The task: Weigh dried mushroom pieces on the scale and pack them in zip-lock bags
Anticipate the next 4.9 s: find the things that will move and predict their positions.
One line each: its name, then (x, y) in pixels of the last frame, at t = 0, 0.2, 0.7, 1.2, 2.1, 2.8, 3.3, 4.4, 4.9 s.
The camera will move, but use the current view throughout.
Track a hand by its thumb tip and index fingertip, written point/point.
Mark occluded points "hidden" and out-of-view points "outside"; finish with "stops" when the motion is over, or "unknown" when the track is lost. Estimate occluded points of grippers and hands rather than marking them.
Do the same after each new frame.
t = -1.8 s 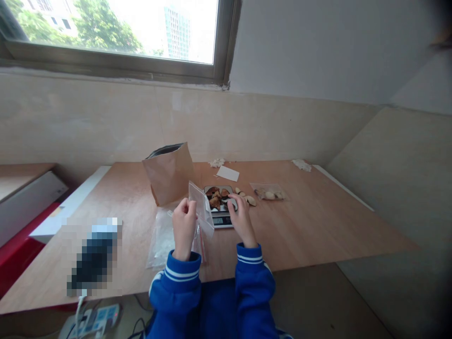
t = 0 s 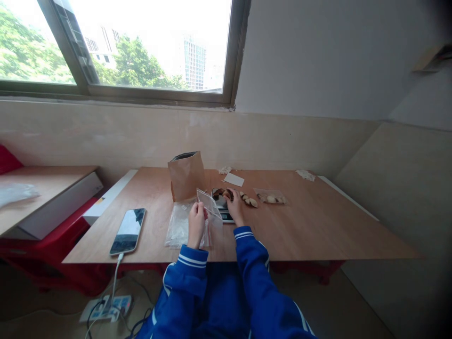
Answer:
clear zip-lock bag with red seal: (208, 205) (211, 209) (213, 214) (216, 209) (207, 213) (208, 217) (211, 214) (215, 218) (215, 217)
bunch of brown dried mushroom pieces: (222, 196) (231, 192) (218, 213) hidden hidden hidden hidden (212, 220) (213, 218)
left hand: (203, 203)/(205, 212) (205, 202)/(207, 212) (207, 203)/(209, 213) (206, 202)/(208, 213) (200, 204)/(201, 212) (201, 204)/(200, 211) (205, 203)/(205, 211) (196, 204)/(198, 206) (196, 205)/(197, 208)
right hand: (225, 195)/(227, 189) (229, 189)/(229, 185) (218, 221)/(211, 215) (227, 200)/(223, 195) (217, 195)/(214, 190) (209, 184)/(210, 178) (215, 210)/(214, 201) (238, 205)/(233, 206) (240, 205)/(236, 208)

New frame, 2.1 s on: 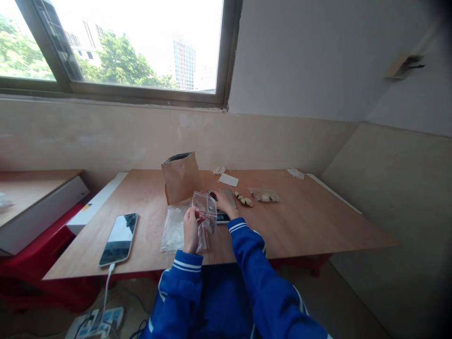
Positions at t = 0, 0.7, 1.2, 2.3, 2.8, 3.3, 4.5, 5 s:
clear zip-lock bag with red seal: (205, 215) (206, 218) (208, 215) (212, 220) (213, 219) (212, 223) stops
left hand: (197, 206)/(198, 214) (198, 206)/(197, 213) (203, 204)/(203, 213) (192, 205)/(194, 207) (193, 207)/(194, 210) (195, 210)/(196, 212) (201, 213)/(199, 214) (203, 214)/(202, 215)
right hand: (213, 196)/(210, 191) (206, 185)/(207, 178) (213, 211)/(211, 202) (236, 205)/(230, 206) (237, 205)/(233, 208) (228, 210)/(225, 212) stops

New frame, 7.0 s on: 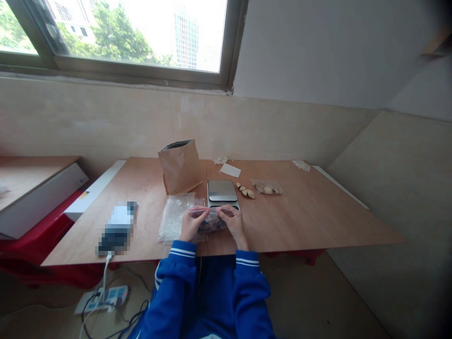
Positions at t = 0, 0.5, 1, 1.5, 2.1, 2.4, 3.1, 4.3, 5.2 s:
clear zip-lock bag with red seal: (213, 220) (213, 220) (212, 218) (214, 216) (274, 203) (280, 206) (280, 201) stops
brown paper pouch: (180, 168) (180, 168) (180, 168) (180, 168) (180, 168) (180, 168) (187, 174) (191, 180) (192, 188)
bunch of brown dried mushroom pieces: (213, 223) (213, 223) (212, 220) (213, 220) (276, 209) (279, 208) (280, 202) stops
bunch of pale dried mushroom slices: (246, 191) (246, 191) (246, 191) (246, 191) (246, 191) (246, 191) (246, 189) (223, 186) (222, 184)
left hand: (210, 211)/(210, 211) (212, 212)/(212, 212) (210, 210)/(210, 210) (190, 202)/(207, 212) (179, 199)/(189, 201) (181, 191)/(160, 182) (180, 193)/(174, 184) (179, 195)/(176, 187) (181, 195)/(178, 188)
right hand: (216, 211)/(217, 211) (214, 212)/(213, 212) (219, 206)/(214, 211) (232, 201)/(220, 210) (292, 184)/(281, 196) (277, 198)/(282, 191) (249, 193)/(245, 188) (230, 182)/(229, 180) (202, 190)/(199, 193)

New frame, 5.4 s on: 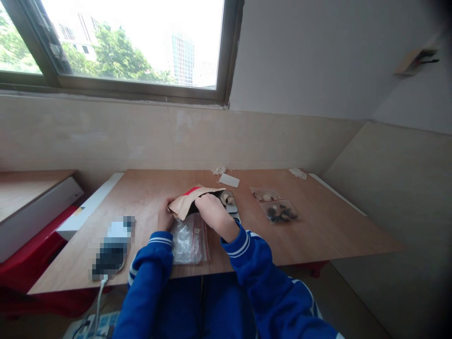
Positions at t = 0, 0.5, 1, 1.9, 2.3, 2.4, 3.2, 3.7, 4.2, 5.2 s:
brown paper pouch: (189, 201) (192, 202) (190, 203) (193, 198) (193, 198) (193, 198) (193, 198) (193, 198) (190, 195) (184, 183)
right hand: (196, 203)/(190, 207) (182, 199)/(179, 196) (199, 209)/(190, 211) (229, 204)/(228, 195) (233, 203)/(228, 195) (234, 203)/(229, 195) (233, 202)/(231, 199) (237, 201)/(232, 200) (242, 201)/(235, 200) (239, 208)/(233, 205)

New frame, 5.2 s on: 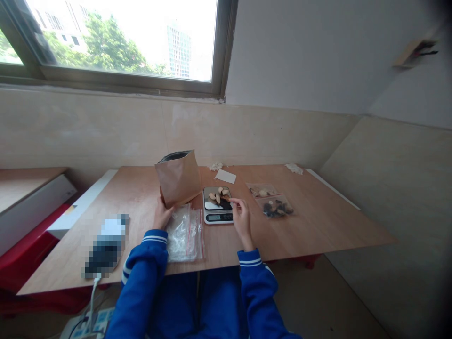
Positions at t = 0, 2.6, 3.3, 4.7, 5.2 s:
brown paper pouch: (179, 180) (188, 201) (182, 183) (190, 189) (188, 194)
right hand: (235, 204)/(229, 201) (184, 208)/(176, 203) (221, 191)/(218, 189) (207, 189)/(202, 192) (203, 188)/(199, 191)

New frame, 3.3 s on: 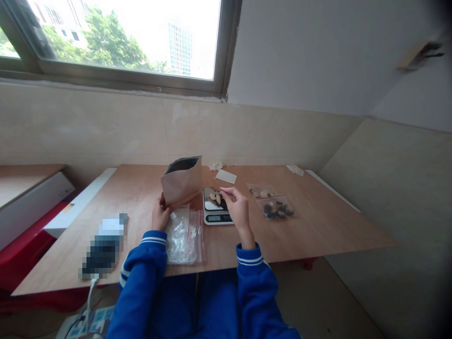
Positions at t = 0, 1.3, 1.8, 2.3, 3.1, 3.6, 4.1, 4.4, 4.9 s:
clear zip-lock bag with red seal: hidden hidden hidden hidden (184, 236) (185, 222) (198, 209) (189, 206) (192, 207)
brown paper pouch: (182, 183) (190, 189) (188, 194) (189, 195) (179, 178) stops
left hand: (173, 204)/(167, 199) (175, 206)/(170, 198) (174, 206)/(171, 198) (173, 205)/(172, 198) (172, 203)/(165, 200) (181, 211)/(180, 216) (185, 202)/(188, 213) (186, 196)/(187, 207) (184, 199)/(192, 207)
right hand: (221, 192)/(219, 190) (207, 189)/(202, 193) (204, 189)/(200, 191) unknown

